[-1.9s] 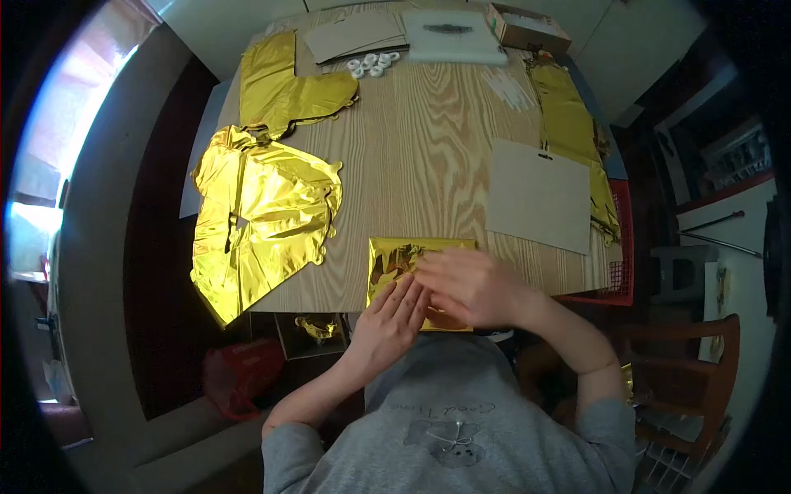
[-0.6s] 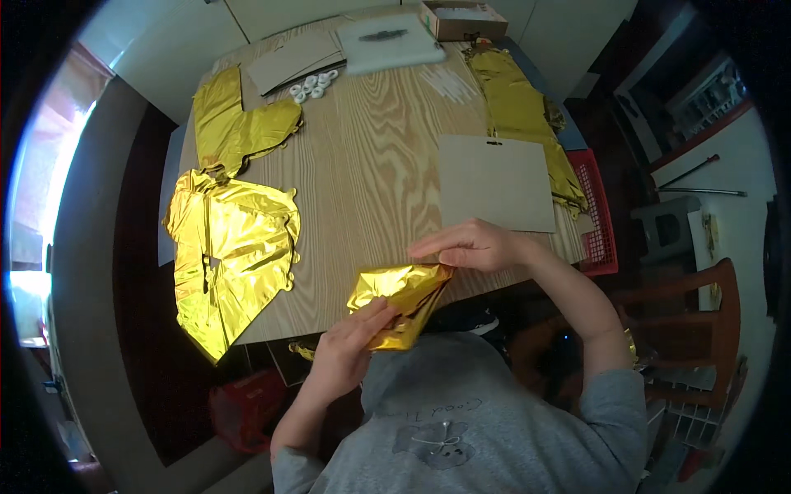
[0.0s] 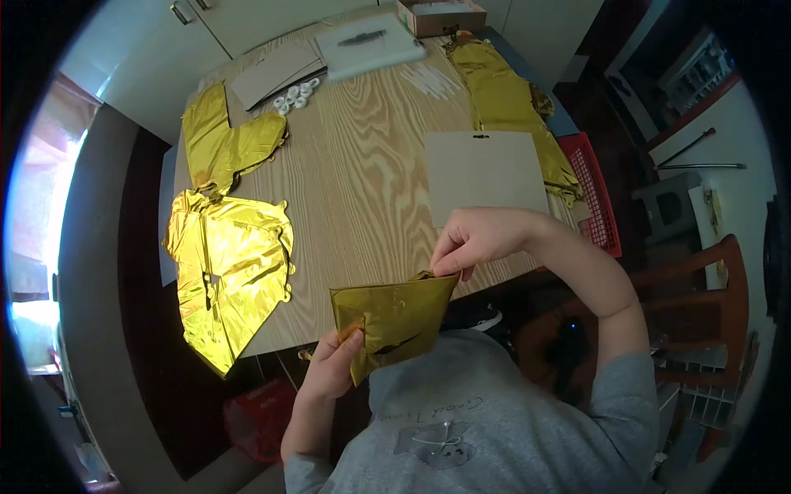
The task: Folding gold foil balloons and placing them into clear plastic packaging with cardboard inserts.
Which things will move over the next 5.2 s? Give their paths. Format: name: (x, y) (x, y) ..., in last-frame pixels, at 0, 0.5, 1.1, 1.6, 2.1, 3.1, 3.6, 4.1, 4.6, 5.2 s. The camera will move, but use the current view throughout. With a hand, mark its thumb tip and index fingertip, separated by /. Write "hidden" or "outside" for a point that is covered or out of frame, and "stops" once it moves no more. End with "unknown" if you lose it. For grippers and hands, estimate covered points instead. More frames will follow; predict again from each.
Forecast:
folded gold foil balloon: (393, 324) (401, 330) (404, 329) (406, 336) (405, 335) (410, 341) (414, 344) (409, 339) (400, 323) (384, 303)
left hand: (356, 335)/(372, 319) (365, 348)/(377, 337) (353, 361)/(372, 329) (367, 361)/(378, 331) (364, 365)/(378, 335) (367, 369)/(386, 335) (372, 369)/(392, 336) (365, 363)/(383, 331) (348, 344)/(363, 323) (356, 323)/(365, 306)
right hand: (436, 271)/(433, 279) (451, 298)/(445, 291) (456, 284)/(443, 281) (454, 290)/(445, 286) (453, 293)/(445, 289) (448, 298)/(443, 291) (452, 299)/(451, 292) (440, 311)/(445, 294) (455, 310)/(444, 296) (432, 242)/(424, 192)

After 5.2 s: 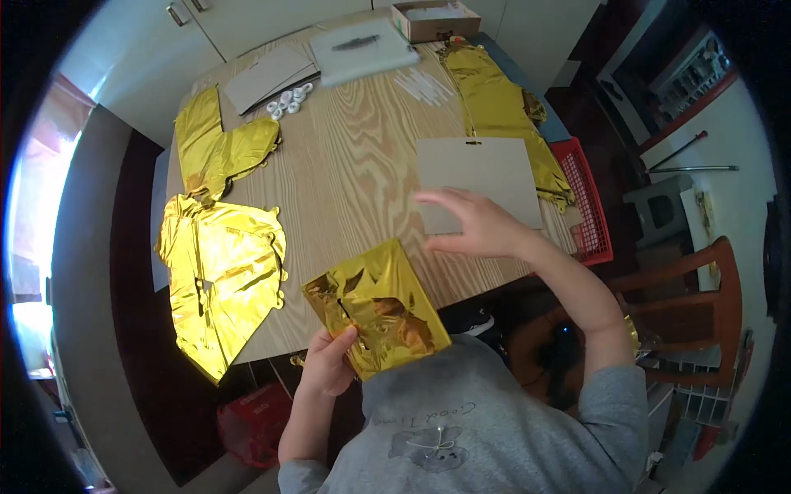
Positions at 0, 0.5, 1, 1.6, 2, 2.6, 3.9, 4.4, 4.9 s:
folded gold foil balloon: (378, 309) (312, 306) (278, 316) (394, 304) (399, 289) (399, 291) (380, 284) stops
cardboard insert with hang slot: (477, 180) (455, 272) (418, 245) (390, 268) (390, 270) (389, 267) (383, 265) stops
left hand: (351, 329)/(359, 312) (297, 333)/(296, 310) (265, 349)/(266, 322) (382, 325)/(387, 308) (392, 311)/(396, 295) (373, 353)/(365, 329) (416, 347)/(400, 296) (418, 344)/(409, 298) (402, 343)/(412, 299)
right hand: (427, 249)/(419, 199) (474, 318)/(458, 299) (427, 292)/(404, 265) (447, 282)/(436, 261) (407, 275)/(383, 241) (404, 275)/(377, 236) (382, 268)/(352, 239) (416, 285)/(362, 241) (423, 288)/(365, 238)

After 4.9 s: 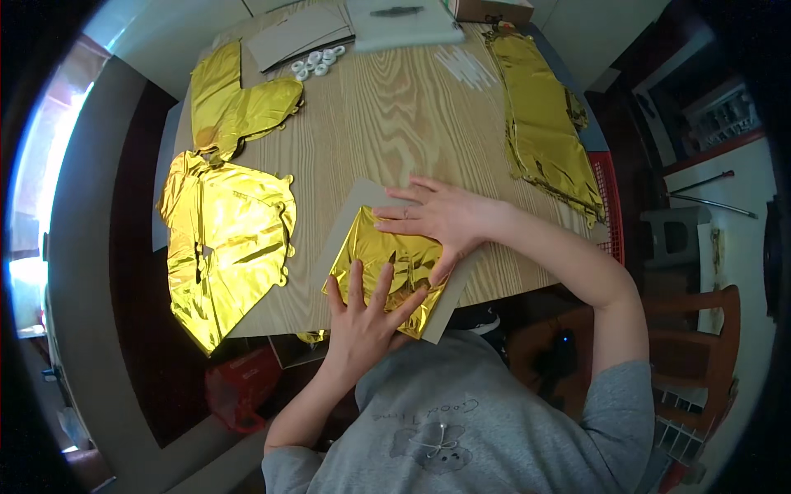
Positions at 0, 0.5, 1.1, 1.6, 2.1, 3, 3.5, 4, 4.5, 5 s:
folded gold foil balloon: (389, 269) (394, 268) (393, 271) (399, 272) (401, 276) (362, 254) (406, 283) (408, 285) (411, 277) (409, 266)
cardboard insert with hang slot: (397, 259) (402, 261) (400, 260) (405, 263) (405, 264) (372, 243) (414, 276) (417, 280) (418, 273) (416, 261)
clear plastic bag with warning text: hidden hidden hidden (407, 19) (399, 19) (436, 141) (441, 155) (441, 158) (443, 164) (447, 163)
left hand: (405, 335)/(424, 293) (400, 325)/(427, 290) (396, 316)/(426, 292) (404, 321)/(431, 294) (408, 322)/(434, 299) (360, 302)/(364, 265) (391, 324)/(423, 301) (394, 328)/(426, 307) (402, 323)/(433, 300) (406, 306)/(434, 283)
right hand: (436, 282)/(382, 222) (400, 252)/(371, 216) (395, 243)/(366, 212) (419, 51)/(410, 38) (415, 42)/(417, 42) (442, 189)/(438, 168) (437, 196)/(439, 182) (437, 189)/(438, 185) (436, 198)/(432, 195) (470, 197)/(470, 193)

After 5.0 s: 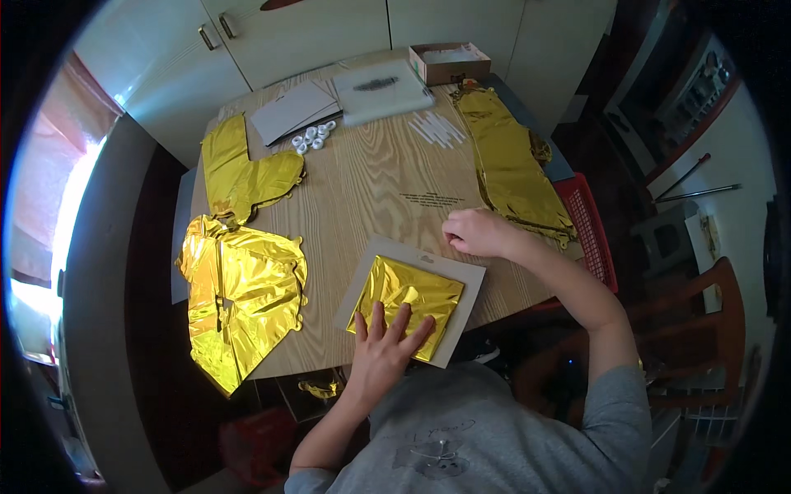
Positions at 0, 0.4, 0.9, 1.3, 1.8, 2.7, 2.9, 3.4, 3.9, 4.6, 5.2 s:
folded gold foil balloon: (407, 305) (406, 300) (408, 291) (402, 289) (400, 273) (402, 304) (406, 306) (405, 293) (407, 286) (408, 272) (407, 271)
cardboard insert with hang slot: (412, 300) (411, 294) (410, 284) (404, 281) (403, 268) (404, 299) (407, 300) (406, 287) (406, 281) (408, 269) (410, 270)
clear plastic bag with warning text: (429, 215) (430, 215) (422, 225) (415, 227) (407, 246) (405, 282) (405, 284) (404, 283) (406, 281) (408, 269) (408, 270)
left hand: (407, 341)/(430, 317) (412, 334)/(428, 308) (417, 325)/(435, 298) (417, 321)/(433, 294) (421, 304)/(432, 281) (426, 340)/(428, 323) (411, 354)/(413, 336) (404, 348)/(407, 334) (406, 335)/(409, 315) (403, 323)/(408, 297) (407, 322)/(411, 301)
right hand: (453, 241)/(453, 238) (455, 247)/(457, 241) (444, 253)/(445, 247) (430, 257)/(431, 254) (425, 273)/(425, 270) (422, 318)/(421, 313) (424, 316)/(425, 311) (426, 317)/(426, 314) (427, 312)/(427, 307) (415, 358)/(414, 321) (424, 363)/(422, 330)

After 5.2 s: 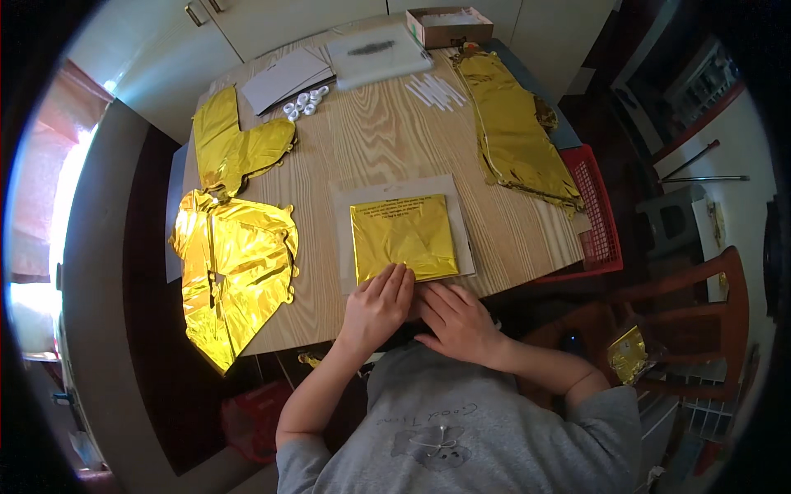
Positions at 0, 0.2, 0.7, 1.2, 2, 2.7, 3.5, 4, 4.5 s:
folded gold foil balloon: (403, 238) (402, 237) (401, 233) (399, 224) (399, 223) (400, 220) (398, 202) (385, 184) (385, 180)
cardboard insert with hang slot: (405, 237) (404, 236) (403, 231) (401, 221) (398, 219) (397, 218) (397, 206) (384, 189) (385, 187)
clear plastic bag with warning text: (403, 237) (402, 236) (401, 231) (401, 226) (398, 223) (397, 222) (397, 208) (384, 191) (385, 187)
left hand: (402, 293)/(406, 270) (403, 292)/(407, 272) (408, 283)/(409, 268) (402, 277)/(405, 260) (370, 274)/(361, 252) (373, 270)/(372, 253) (374, 239)/(380, 222) (314, 162)/(308, 153) (293, 120)/(290, 120)
right hand: (421, 336)/(418, 301) (416, 337)/(420, 291) (416, 336)/(420, 291) (418, 334)/(420, 292) (435, 269)/(425, 236) (446, 258)/(433, 238) (442, 246)/(430, 238) (441, 205)/(432, 198) (444, 199)/(433, 193)

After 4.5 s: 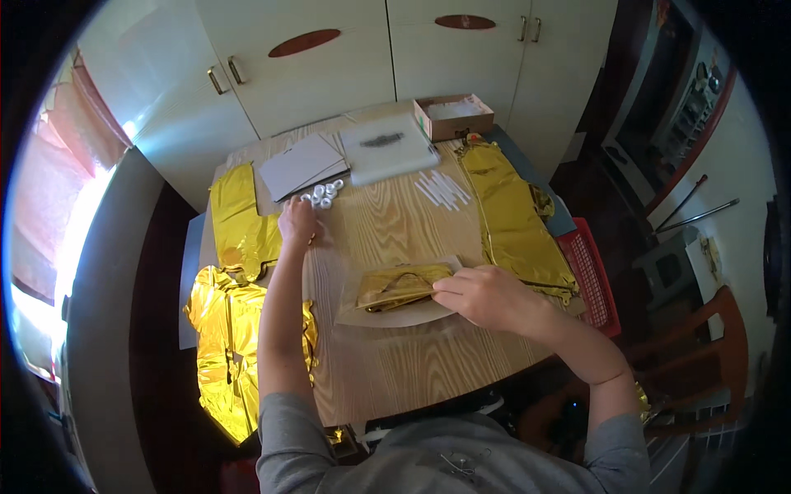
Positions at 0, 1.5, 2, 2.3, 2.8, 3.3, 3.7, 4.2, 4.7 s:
folded gold foil balloon: (403, 285) (406, 300) stops
clear plastic bag with warning text: (403, 291) (406, 306) stops
left hand: (311, 209)/(308, 208) (432, 368)/(408, 328) (431, 363)/(414, 334) (434, 362)/(417, 333) (434, 362)/(406, 320) (439, 348)/(407, 311) (427, 358)/(401, 323) (445, 369)/(421, 335) (445, 357)/(416, 318)
right hand: (455, 302)/(445, 297) (445, 327)/(445, 326) (444, 328)/(446, 326) (444, 328)/(446, 326) (444, 328)/(445, 325) (441, 335)/(445, 330) stops

